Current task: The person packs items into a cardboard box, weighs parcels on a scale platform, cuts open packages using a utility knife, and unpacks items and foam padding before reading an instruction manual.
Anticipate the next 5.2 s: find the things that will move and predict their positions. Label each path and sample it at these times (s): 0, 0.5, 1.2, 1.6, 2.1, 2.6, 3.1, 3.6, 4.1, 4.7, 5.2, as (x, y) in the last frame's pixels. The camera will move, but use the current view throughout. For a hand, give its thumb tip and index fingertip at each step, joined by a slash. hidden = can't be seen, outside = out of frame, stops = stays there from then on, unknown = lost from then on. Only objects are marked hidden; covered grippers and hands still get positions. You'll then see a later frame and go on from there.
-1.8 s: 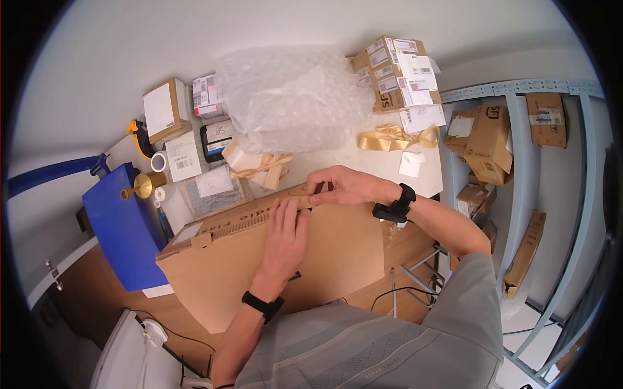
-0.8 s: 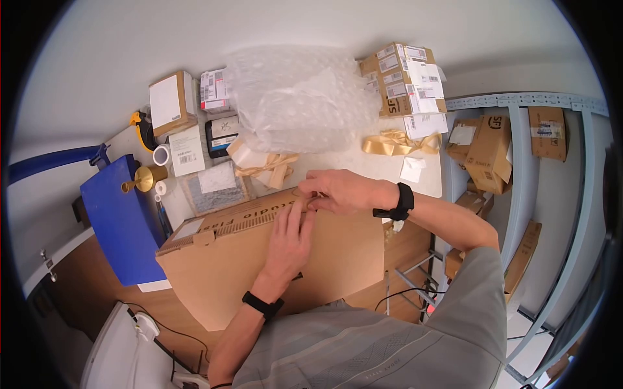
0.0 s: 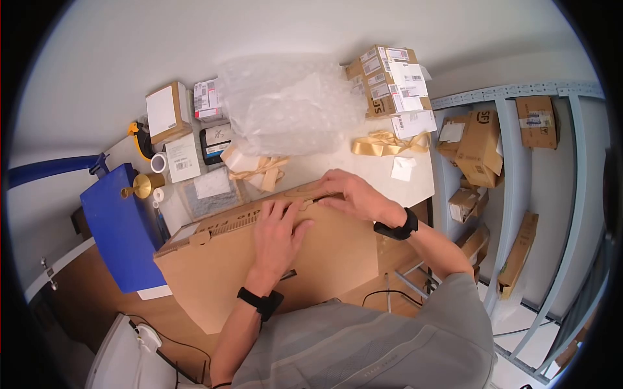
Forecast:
large cardboard box with handle: (273, 255) (256, 264) (244, 273) (241, 273) (246, 270) (249, 269) (250, 268) (246, 269) (249, 270) stops
left hand: (306, 222)/(300, 203) (308, 222)/(303, 202) (188, 259)/(177, 246) (194, 259)/(184, 247) (198, 254)/(193, 244) (197, 251)/(192, 243) (194, 246)/(190, 239) stops
right hand: (323, 201)/(318, 192) (314, 209)/(313, 203) (199, 238)/(197, 228) (202, 237)/(199, 228) (203, 232)/(204, 229) (205, 236)/(204, 230) (210, 236)/(204, 235) (206, 237)/(202, 233) (202, 240)/(204, 230) stops

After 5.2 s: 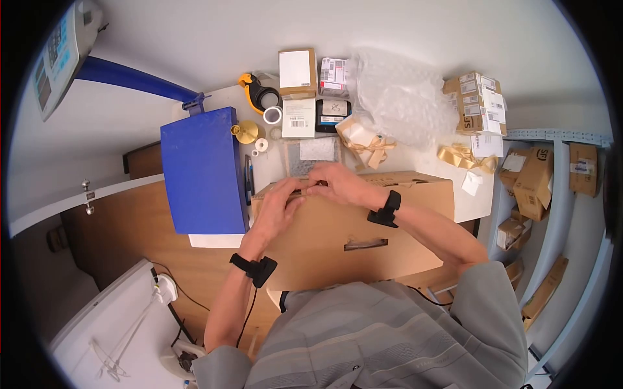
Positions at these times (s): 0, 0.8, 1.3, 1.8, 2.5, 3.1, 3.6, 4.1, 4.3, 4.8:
left hand: (303, 199)/(304, 185) (305, 203)/(306, 186) (310, 212)/(299, 188) (308, 207)/(303, 185) (304, 200)/(304, 184) (313, 204)/(312, 190) (315, 204)/(312, 190) (316, 205)/(314, 194) stops
right hand: (312, 193)/(315, 186) (314, 187)/(313, 184) (312, 190)/(309, 188) (315, 188)/(318, 185) (314, 189)/(314, 184) (316, 189)/(312, 186) (316, 190)/(315, 189) (315, 175)/(310, 174) (316, 181)/(310, 178) (318, 182)/(314, 182)

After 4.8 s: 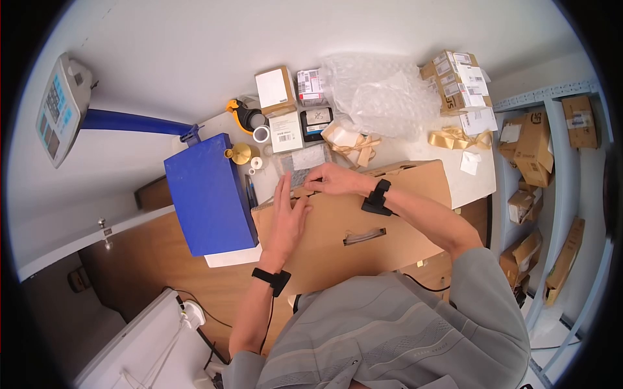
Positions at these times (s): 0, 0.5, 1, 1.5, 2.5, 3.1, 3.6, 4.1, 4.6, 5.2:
large cardboard box with handle: (352, 227) (352, 226) (352, 226) (352, 225) (331, 241) (337, 236) (351, 232) (345, 229) (334, 215) (343, 219)
left hand: (306, 208)/(305, 201) (306, 208)/(305, 199) (307, 209)/(304, 199) (309, 209)/(305, 199) (313, 209)/(306, 201) (311, 208)/(304, 200) (315, 210)/(307, 197) (311, 212)/(306, 200) (304, 211)/(294, 191) (312, 207)/(305, 196)
right hand: (308, 188)/(306, 189) (310, 193)/(307, 190) (310, 194)/(309, 193) (310, 193)/(310, 191) (313, 182)/(311, 181) (316, 184)/(318, 182) (312, 191)/(314, 191) (312, 194)/(313, 192) (311, 193)/(312, 187) (317, 196)/(312, 193)

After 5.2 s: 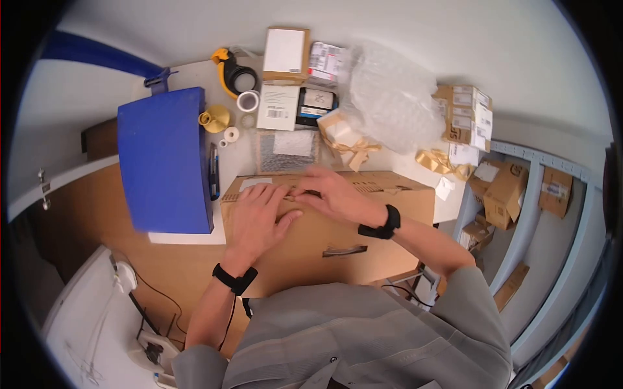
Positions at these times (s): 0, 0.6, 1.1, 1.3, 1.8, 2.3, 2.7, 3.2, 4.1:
large cardboard box with handle: (329, 233) (331, 227) (325, 221) (326, 220) (333, 221) (341, 241) (199, 262) (117, 210) (152, 159)
left hand: (295, 212)/(288, 196) (342, 250)/(347, 221) (337, 238)/(353, 216) (333, 233)/(351, 215) (311, 245)/(312, 222) (218, 315)/(211, 289) (128, 353)/(129, 334) (84, 297)/(90, 283) (165, 293)/(172, 286)
right hand: (302, 199)/(296, 193) (365, 264)/(371, 243) (347, 256)/(353, 249) (342, 264)/(349, 254) (344, 271)/(339, 262) (350, 335)/(355, 336) (173, 376)/(167, 372) (83, 253)/(82, 248) (318, 298)/(325, 288)

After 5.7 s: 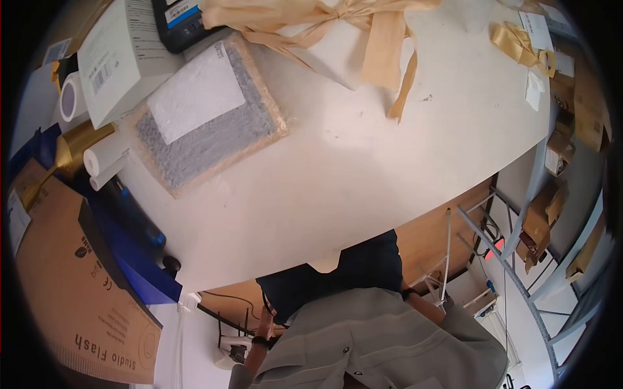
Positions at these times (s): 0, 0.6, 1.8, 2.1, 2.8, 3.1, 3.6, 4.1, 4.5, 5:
pile of paper and tape scraps: (415, 167) (415, 167) (415, 167) (415, 167) (415, 167) (415, 167) (403, 132) (419, 135) stops
beige chair with black legs: (325, 264) hidden (371, 238) (365, 227) (357, 227) stops
left hand: (262, 305)/(262, 302) (250, 248)/(250, 244) (253, 260)/(250, 252) (257, 266)/(254, 259) (252, 276)/(247, 269) (248, 261)/(241, 253) (248, 242)/(240, 234) (253, 232)/(245, 224) (246, 236)/(240, 228) (249, 242)/(243, 234)
right hand: (382, 268)/(384, 260) (383, 249)/(385, 243) (378, 235)/(379, 224) (375, 229)/(377, 219) (397, 198)/(382, 199) (352, 192)/(351, 192) (340, 186)/(337, 188) (359, 163)/(361, 162) (376, 155)/(378, 156) (412, 152)/(408, 146)

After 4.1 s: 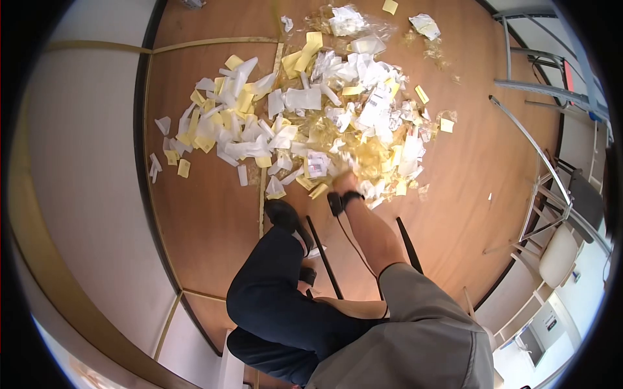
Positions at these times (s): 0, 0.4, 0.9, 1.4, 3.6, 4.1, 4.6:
left hand: (287, 351)/(283, 345) (290, 352)/(286, 345) (296, 354)/(292, 347) (297, 353)/(293, 346) (308, 378)/(302, 372) (315, 388)/(318, 385) (248, 358)/(250, 353)
right hand: (339, 189)/(340, 185) (338, 168)/(345, 163) (360, 123)/(348, 123) (359, 218)/(358, 207) (316, 170)/(316, 167) (345, 263)/(336, 260) (315, 255)/(308, 246)

